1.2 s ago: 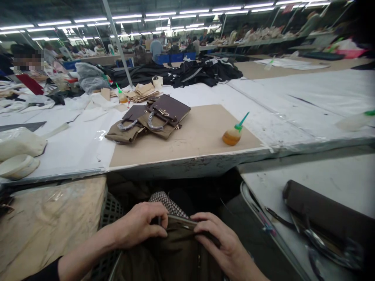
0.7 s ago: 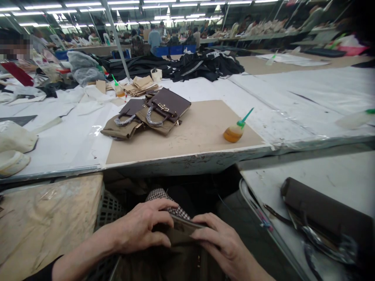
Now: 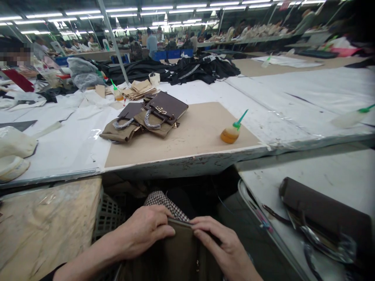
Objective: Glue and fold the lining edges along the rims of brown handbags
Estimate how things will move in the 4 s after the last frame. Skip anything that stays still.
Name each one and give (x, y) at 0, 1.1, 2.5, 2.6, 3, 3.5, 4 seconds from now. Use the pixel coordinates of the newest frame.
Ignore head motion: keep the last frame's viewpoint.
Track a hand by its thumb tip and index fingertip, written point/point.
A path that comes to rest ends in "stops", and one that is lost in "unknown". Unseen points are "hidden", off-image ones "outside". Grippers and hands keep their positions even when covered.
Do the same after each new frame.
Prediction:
brown and olive handbag: (176, 254) (178, 249) hidden hidden hidden (166, 246) (171, 266)
left hand: (173, 231)/(169, 238) (169, 224)/(162, 225) unknown
right hand: (197, 231)/(191, 233) (194, 224)/(187, 225) unknown

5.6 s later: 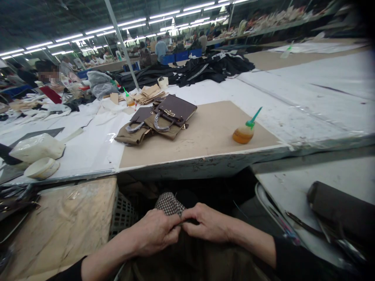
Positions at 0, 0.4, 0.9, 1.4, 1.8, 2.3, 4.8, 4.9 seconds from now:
brown and olive handbag: (187, 259) (189, 256) (181, 261) (184, 263) (188, 261) (192, 258) (208, 271) (208, 274)
left hand: (179, 228)/(184, 229) (179, 227)/(172, 236) (165, 233)/(165, 229) (167, 227)/(170, 230) (171, 228)/(173, 227) (170, 227)/(172, 227) outside/(167, 247) outside/(172, 253)
right hand: (188, 228)/(182, 235) (189, 227)/(197, 237) (186, 235)/(190, 242) (188, 239)/(192, 244) (190, 233)/(194, 239) (190, 230)/(194, 238) unknown

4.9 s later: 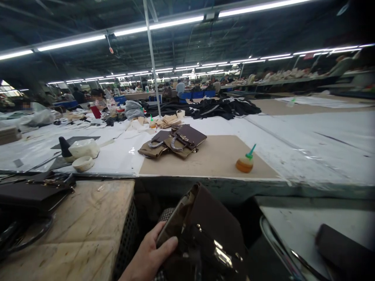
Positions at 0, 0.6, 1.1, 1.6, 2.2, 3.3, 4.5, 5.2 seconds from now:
brown and olive handbag: (204, 238) (183, 245) (174, 245) (168, 243) (161, 248) (171, 237) (174, 237) (174, 234)
left hand: (180, 241)/(181, 228) (162, 240)/(159, 253) (156, 246)/(156, 251) (148, 250)/(153, 245) (147, 244)/(149, 242) (167, 218)/(162, 228) (167, 220)/(165, 228) (172, 218)/(173, 221)

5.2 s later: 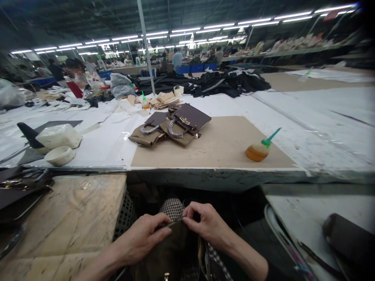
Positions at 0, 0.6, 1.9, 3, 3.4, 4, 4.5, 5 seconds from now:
brown and olive handbag: (176, 254) (180, 256) outside (204, 270) (209, 268) (211, 264) (219, 265) (222, 269)
left hand: (173, 232)/(174, 232) (182, 227)/(175, 231) outside/(188, 261) (191, 253)/(192, 238) (192, 238)/(191, 241) (211, 242)/(215, 237) (208, 240)/(204, 240) (210, 238)/(208, 240)
right hand: (186, 219)/(191, 224) (186, 221)/(190, 218) outside/(237, 250) (232, 254)/(231, 261) (231, 248)/(244, 264) (231, 249)/(239, 262) (242, 247)/(237, 238) (240, 248)/(236, 240)

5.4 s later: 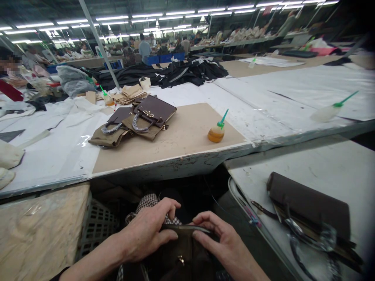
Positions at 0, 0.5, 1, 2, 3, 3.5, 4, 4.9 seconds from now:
brown and olive handbag: (177, 256) (180, 255) (185, 256) (175, 265) (165, 260) (171, 267) (166, 267) (154, 252)
left hand: (173, 236)/(175, 222) (180, 232)/(185, 231) (182, 233)/(180, 240) (179, 232)/(171, 234) (161, 229)/(156, 233) (161, 233)/(158, 217) (159, 235)/(157, 222) (132, 237)/(138, 227)
right hand: (194, 231)/(194, 226) (195, 231)/(194, 226) (195, 230)/(195, 226) (186, 231)/(187, 248) (188, 231)/(188, 246) (188, 236)/(185, 245) (177, 233)/(184, 249) (161, 231)/(164, 235)

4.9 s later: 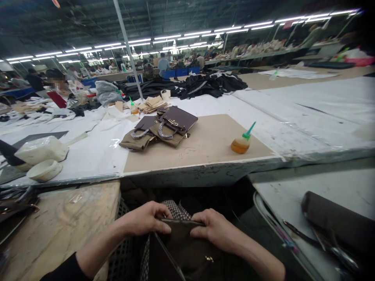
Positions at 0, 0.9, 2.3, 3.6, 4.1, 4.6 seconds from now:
brown and olive handbag: (190, 253) (187, 257) (188, 271) (194, 268) stops
left hand: (170, 234)/(173, 226) (170, 231)/(173, 233) (164, 244)/(165, 234) (172, 229)/(179, 233) (173, 232)/(178, 238) (171, 235)/(181, 219)
right hand: (194, 234)/(197, 239) (179, 232)/(180, 237) (179, 233)/(176, 230) (184, 233)/(180, 236) (187, 232)/(184, 227) (187, 234)/(183, 231)

